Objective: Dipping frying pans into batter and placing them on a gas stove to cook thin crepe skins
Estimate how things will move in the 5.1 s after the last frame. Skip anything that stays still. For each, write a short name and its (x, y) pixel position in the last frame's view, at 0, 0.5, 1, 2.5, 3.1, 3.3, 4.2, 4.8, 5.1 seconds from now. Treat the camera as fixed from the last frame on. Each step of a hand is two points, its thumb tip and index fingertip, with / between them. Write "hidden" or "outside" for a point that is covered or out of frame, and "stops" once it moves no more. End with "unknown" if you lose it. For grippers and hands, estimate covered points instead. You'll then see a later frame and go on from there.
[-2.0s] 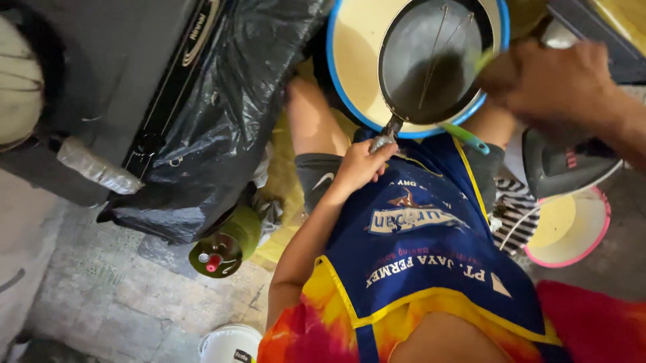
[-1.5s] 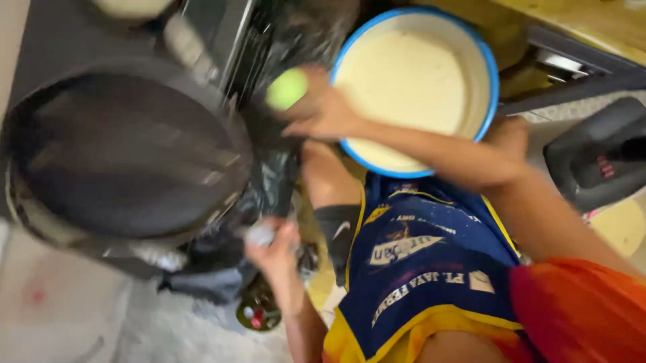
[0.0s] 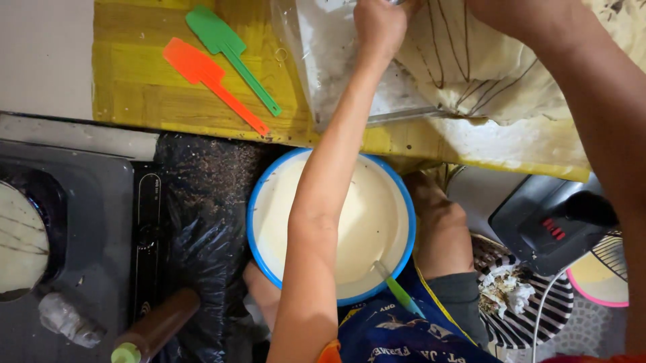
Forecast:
black frying pan with wrapped handle: hidden (402, 16) (392, 16) (291, 276) (295, 259) (298, 261) (295, 247) (334, 269) (331, 255)
ladle with green handle: (396, 287) (396, 287) (396, 287) (386, 251) (385, 260) (353, 275) (331, 290) (374, 224) (391, 235)

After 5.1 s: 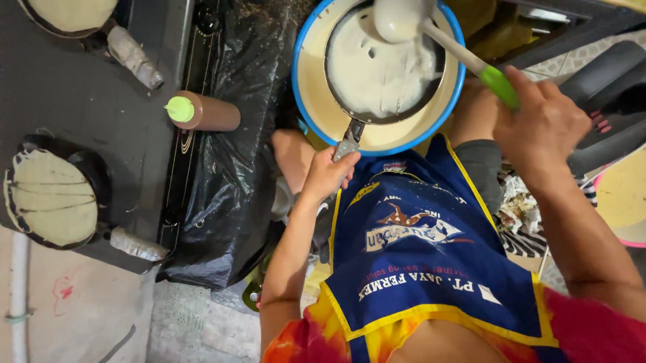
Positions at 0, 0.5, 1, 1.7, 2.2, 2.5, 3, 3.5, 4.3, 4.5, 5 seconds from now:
black frying pan with wrapped handle: (385, 63) (397, 57) (353, 63) (347, 81) (291, 59) (234, 23) (122, 24) outside outside outside hidden
black frying pan with wrapped handle: (71, 12) (71, 12) (71, 12) (71, 12) (71, 12) (123, 66) outside outside outside (172, 38) (118, 224)
ladle with green handle: (449, 46) (424, 58) (451, 37) (427, 119) (449, 126) stops
left hand: (357, 154)/(351, 162) (364, 153)/(360, 162) (335, 151)/(324, 163) (317, 150)/(309, 143) (337, 143)/(332, 152) (312, 114)/(322, 136) (152, 6)/(184, 18) (137, 19)/(163, 20) (377, 84)/(350, 50) (348, 151)/(311, 125) (248, 251)/(248, 251)
right hand: (504, 97)/(509, 66) (481, 97)/(486, 69) (499, 88)/(510, 55) (438, 121)/(447, 121) (285, 91)/(296, 91) (137, 47)/(151, 56) outside outside outside/(467, 9) (328, 117)/(324, 143) (211, 131)/(203, 86)

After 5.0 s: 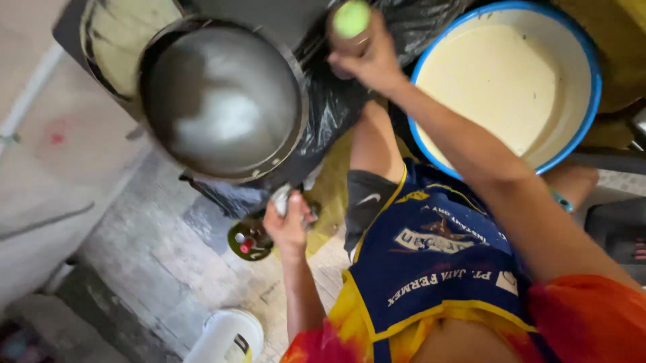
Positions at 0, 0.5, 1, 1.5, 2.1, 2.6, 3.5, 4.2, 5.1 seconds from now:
black frying pan with wrapped handle: (222, 101) (512, 121) (509, 104) (203, 83) (500, 107) (516, 94) (507, 79) (567, 113) (614, 115)
chocolate squeeze bottle with green cap: (349, 35) (573, 121) (567, 167) (356, 42) (361, 46) stops
ladle with green handle: (560, 201) (560, 201) (560, 201) (560, 201) (531, 163) (611, 149) (616, 88) (589, 109) (589, 107)
left hand: (298, 196)/(296, 196) (445, 188)/(431, 194) (446, 179)/(434, 187) (313, 192)/(310, 190) (418, 175)/(407, 183) (419, 143)/(393, 142) (421, 145)/(427, 161) (467, 147)/(450, 159) (466, 175)/(454, 180)
right hand: (335, 60)/(359, 10) (547, 143)/(570, 112) (535, 167)/(580, 146) (340, 70)/(369, 15) (548, 180)/(547, 177) outside (645, 145)/(645, 118) (610, 171)/(626, 143) (612, 170)/(632, 147)

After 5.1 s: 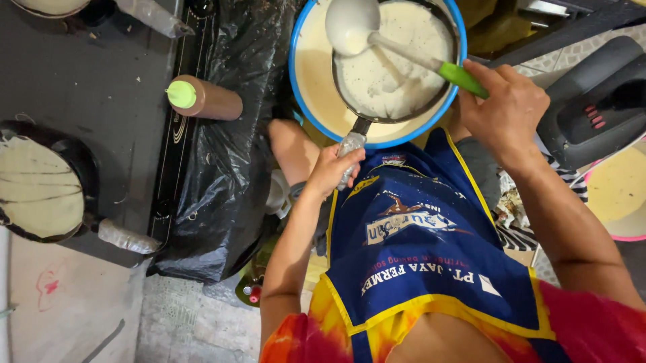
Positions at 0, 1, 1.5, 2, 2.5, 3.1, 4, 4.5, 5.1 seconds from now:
black frying pan with wrapped handle: (394, 61) (342, 67) (331, 73) (277, 116) (193, 111) (31, 207) (44, 190) stops
black frying pan with wrapped handle: (38, 188) (38, 188) (38, 188) (38, 188) (72, 219) (274, 23) outside (203, 10) (66, 260)
chocolate squeeze bottle with green cap: (206, 99) (206, 99) (206, 99) (206, 99) (206, 99) (206, 99) (206, 99) (199, 99) (191, 100)
ladle with green handle: (404, 50) (421, 120) (402, 130) (432, 137) stops
left hand: (363, 151)/(360, 159) (318, 149)/(304, 141) (333, 146)/(323, 144) (283, 160)/(293, 161) (225, 174)/(230, 174) (129, 215)/(139, 208) (236, 201)/(259, 199) (363, 147)/(342, 119) (229, 254)/(229, 253)
right hand: (469, 86)/(470, 59) (443, 133)/(438, 126) (405, 142)/(400, 126) (209, 222)/(204, 207) (53, 257)/(66, 258) (397, 109)/(356, 85) outside (353, 107)/(338, 122) (194, 130)/(188, 74)

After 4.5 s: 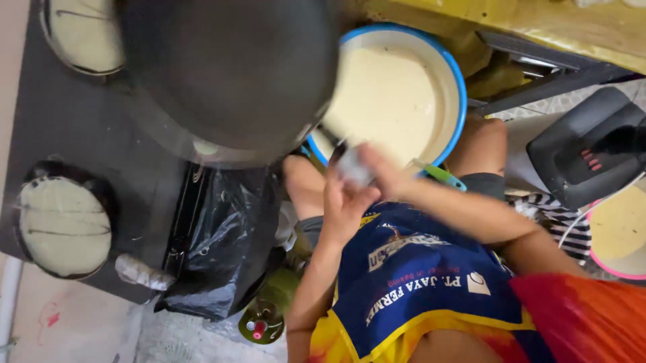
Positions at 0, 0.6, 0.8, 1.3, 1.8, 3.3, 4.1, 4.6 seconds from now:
black frying pan with wrapped handle: (230, 66) (78, 297) (169, 212) (394, 137) (365, 124) (394, 116) (576, 200) (499, 144)
chocolate squeeze bottle with green cap: (218, 142) (211, 140) (274, 124) (427, 128) (442, 136) (221, 154) stops
left hand: (374, 188)/(354, 162) (239, 291)/(239, 290) (275, 264)/(276, 266) (383, 211)/(375, 221) (365, 207)/(360, 214) (379, 233)/(370, 234) (469, 256)/(454, 249) (425, 224)/(411, 222)
right hand: (365, 151)/(350, 163) (211, 168)/(209, 117) (265, 146)/(269, 100) (423, 156)/(436, 129) (416, 151)/(446, 116) (571, 92)/(567, 89) (636, 214)/(644, 192) (538, 248)/(554, 253)

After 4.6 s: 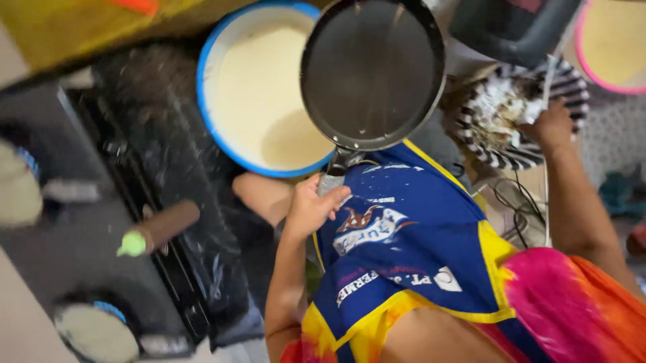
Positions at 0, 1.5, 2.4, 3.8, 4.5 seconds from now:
black frying pan with wrapped handle: (372, 73) (231, 114) (204, 106) (260, 89) (229, 108)
ladle with green handle: hidden (264, 100) (206, 141) (243, 69) (288, 49)
left hand: (347, 189)/(336, 193) (253, 172)/(265, 183) (276, 156)/(287, 163) (290, 183)/(297, 189) (269, 188)/(260, 201)
right hand: (523, 120)/(543, 115) (347, 70)/(328, 48) (309, 94)/(282, 93) (339, 62)/(321, 36) (363, 52)/(358, 29)

